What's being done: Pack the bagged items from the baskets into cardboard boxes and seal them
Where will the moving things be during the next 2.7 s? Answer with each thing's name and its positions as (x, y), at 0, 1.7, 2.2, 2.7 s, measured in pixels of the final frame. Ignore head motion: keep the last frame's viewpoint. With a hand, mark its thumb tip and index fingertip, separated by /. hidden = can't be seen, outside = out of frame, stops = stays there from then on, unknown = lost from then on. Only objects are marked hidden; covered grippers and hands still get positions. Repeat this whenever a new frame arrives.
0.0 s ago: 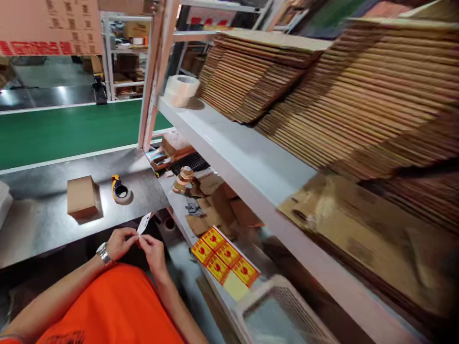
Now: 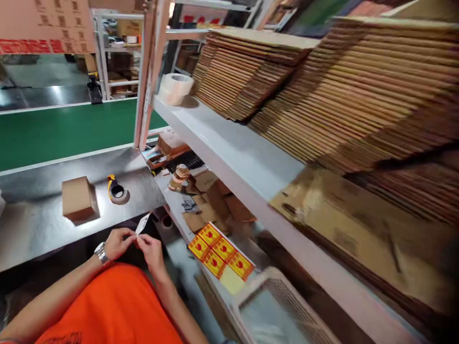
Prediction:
white shipping label: (142, 225) (119, 220) (85, 195) (92, 196)
left hand: (136, 236)/(137, 241) (112, 225)/(114, 227) (78, 219)/(77, 223) (58, 217)/(57, 222)
right hand: (136, 236)/(132, 240) (111, 217)/(112, 222) (90, 198)/(93, 201) (97, 198)/(100, 195)

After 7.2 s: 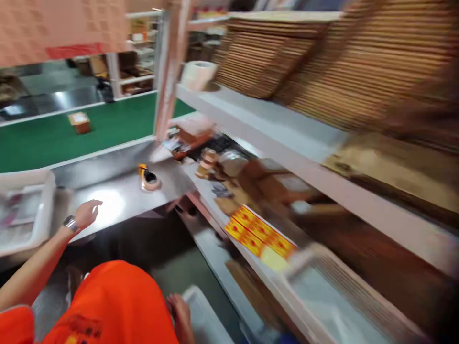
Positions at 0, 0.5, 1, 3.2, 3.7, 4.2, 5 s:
clear bag of pink items: hidden (13, 206) (14, 205) (108, 190) (115, 192) (118, 188) (116, 192)
white bubble pouch: hidden (36, 195) (34, 196) (102, 181) (109, 190) (104, 194) hidden
left hand: (99, 210)/(104, 208) (33, 217)/(38, 214) (30, 205)/(33, 204) (110, 195)/(111, 194) (111, 196)/(114, 188) (107, 196)/(107, 192) unknown

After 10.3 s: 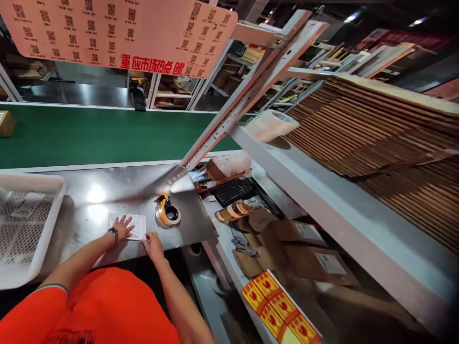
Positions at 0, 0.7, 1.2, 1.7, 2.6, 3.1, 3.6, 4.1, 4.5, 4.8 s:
white bubble pouch: (129, 227) (125, 228) (125, 228) (125, 228) (125, 228) (125, 228) (125, 219) stops
white shipping label: (29, 204) (29, 204) (29, 204) (29, 204) (29, 204) (29, 204) (29, 204) (39, 205) (155, 253) (175, 258)
thin adhesive backing strip: (146, 236) (306, 299) hidden hidden hidden hidden hidden hidden hidden hidden
right hand: (145, 240)/(143, 239) (312, 308)/(293, 304) unknown

